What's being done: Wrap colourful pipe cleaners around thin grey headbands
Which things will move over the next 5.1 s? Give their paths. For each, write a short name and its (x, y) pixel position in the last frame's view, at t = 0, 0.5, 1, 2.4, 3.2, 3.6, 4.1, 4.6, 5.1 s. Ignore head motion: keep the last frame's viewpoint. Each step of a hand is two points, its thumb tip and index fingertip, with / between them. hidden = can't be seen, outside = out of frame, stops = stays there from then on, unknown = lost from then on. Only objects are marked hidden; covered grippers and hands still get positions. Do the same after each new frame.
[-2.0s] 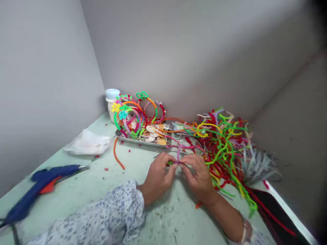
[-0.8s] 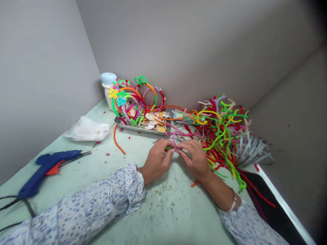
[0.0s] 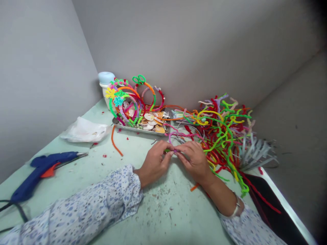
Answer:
right hand: (177, 153)/(174, 149) (180, 151)/(177, 149) (180, 150)/(178, 148) (179, 152)/(177, 150) (179, 152)/(178, 150) (179, 151)/(177, 149) (180, 150)/(179, 144) (184, 147)/(182, 144) (183, 147)/(181, 144)

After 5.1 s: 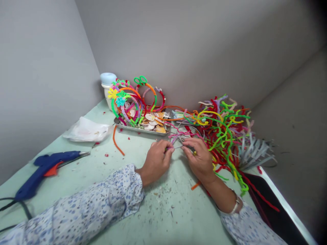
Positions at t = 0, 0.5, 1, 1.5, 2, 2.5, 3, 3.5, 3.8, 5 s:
purple pipe cleaner: (175, 139) (175, 139) (179, 140) (181, 140) (182, 141) (179, 143) (183, 147) (186, 144) (192, 148) (183, 148)
thin grey headband with green-wrapped end: (179, 147) (179, 145) (182, 146) (183, 146) (183, 146) (186, 146) (178, 140) (177, 138) (182, 140) (177, 138)
left hand: (173, 150)/(174, 150) (172, 147)/(173, 149) (174, 151)/(176, 151) (173, 150)/(176, 151) (172, 149)/(174, 149) (174, 151)/(176, 152) (170, 146)/(171, 146) (169, 144)/(170, 146) (173, 147)/(173, 149) (167, 144)/(169, 144)
right hand: (184, 147)/(183, 144) (177, 155)/(175, 149) (178, 153)/(176, 154) (177, 154)/(176, 154) (176, 156)/(176, 155) (175, 161)/(174, 160) (184, 158)/(181, 152) (176, 157)/(174, 146) (181, 154)/(178, 148) (186, 143)/(189, 152)

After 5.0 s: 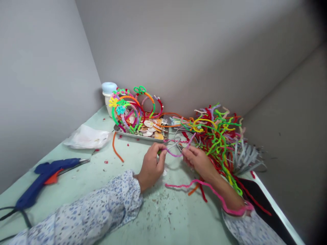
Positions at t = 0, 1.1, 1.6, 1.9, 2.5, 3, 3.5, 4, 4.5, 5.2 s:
purple pipe cleaner: (180, 155) (184, 151) (182, 151) (182, 151) (182, 150) (187, 149) (197, 161) (202, 167) (207, 168) (201, 154)
thin grey headband with green-wrapped end: (174, 145) (174, 144) (172, 144) (173, 143) (172, 142) (175, 153) (181, 164) (181, 163) (183, 165) (187, 160)
pink pipe cleaner: (212, 189) (272, 223) (221, 218) (226, 178) (233, 119) hidden hidden hidden hidden hidden
left hand: (165, 151)/(167, 151) (164, 151)/(165, 151) (163, 150)/(164, 150) (163, 150)/(165, 151) (162, 149)/(164, 150) (166, 147)/(167, 151) (173, 156)/(175, 158) (173, 157)/(174, 161) (177, 156)/(177, 161) (178, 159)/(179, 162)
right hand: (183, 150)/(185, 158) (201, 180)/(198, 177) (226, 204)/(212, 194) unknown

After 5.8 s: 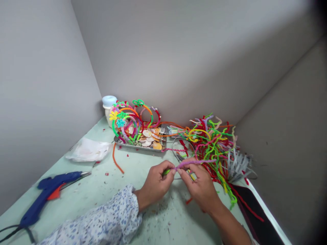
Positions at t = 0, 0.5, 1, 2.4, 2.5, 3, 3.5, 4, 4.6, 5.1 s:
purple pipe cleaner: (195, 162) (192, 160) (202, 166) (188, 168) (188, 168) (188, 168) (188, 169) (186, 166) stops
thin grey headband with green-wrapped end: (184, 170) (185, 171) (182, 166) (171, 170) (171, 170) (172, 172) (173, 173) (173, 173) stops
left hand: (175, 170)/(177, 173) (177, 173)/(179, 176) (169, 162)/(165, 155) (172, 168)/(171, 173) (172, 169)/(171, 173) (171, 166)/(171, 177) (169, 164)/(172, 177) (168, 166)/(170, 180) (168, 164)/(171, 176) (166, 162)/(170, 174)
right hand: (180, 169)/(179, 168) (181, 168)/(180, 172) (184, 167)/(182, 167) (175, 171)/(173, 171) (175, 171)/(174, 172) (175, 172)/(174, 174) (175, 173)/(174, 175) (175, 172)/(174, 175) (174, 171)/(175, 173) (175, 173)/(172, 171)

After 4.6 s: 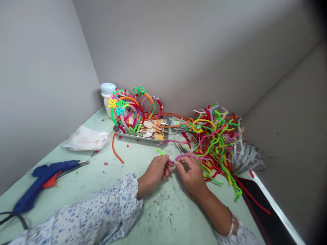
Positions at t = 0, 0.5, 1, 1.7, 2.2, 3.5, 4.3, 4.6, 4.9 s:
purple pipe cleaner: (189, 154) (188, 154) (186, 151) (184, 154) (172, 161) (171, 161) (174, 160) stops
left hand: (170, 154)/(173, 167) (168, 153)/(171, 165) (168, 154)/(168, 165) (168, 155)/(168, 166) (168, 155)/(168, 166) (169, 155)/(170, 168) (172, 153)/(172, 160) stops
right hand: (176, 161)/(177, 163) (177, 163)/(174, 161) (178, 162)/(175, 160) (176, 162)/(174, 160) (176, 162)/(174, 161) (176, 162)/(174, 164) (179, 161)/(177, 161) (184, 162)/(181, 156) (181, 161)/(178, 157)

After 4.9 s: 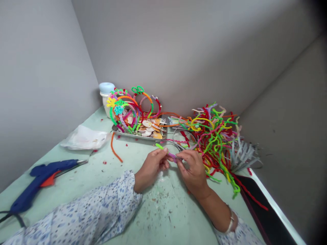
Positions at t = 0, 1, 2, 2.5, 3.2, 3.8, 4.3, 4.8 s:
purple pipe cleaner: (173, 157) (174, 163) (175, 163) (172, 157) (178, 159) (192, 170) (193, 182) (197, 179)
left hand: (169, 149)/(170, 156) (170, 150)/(170, 157) (170, 151)/(169, 156) (169, 150)/(168, 154) (168, 149)/(168, 152) (166, 147)/(165, 149) (169, 151)/(169, 153) (170, 152)/(169, 154)
right hand: (179, 159)/(177, 156) (177, 162)/(175, 159) (178, 162)/(175, 158) (175, 162)/(176, 162) (186, 161)/(179, 158) (213, 140)/(207, 137) (182, 160)/(180, 156) (177, 161)/(176, 159)

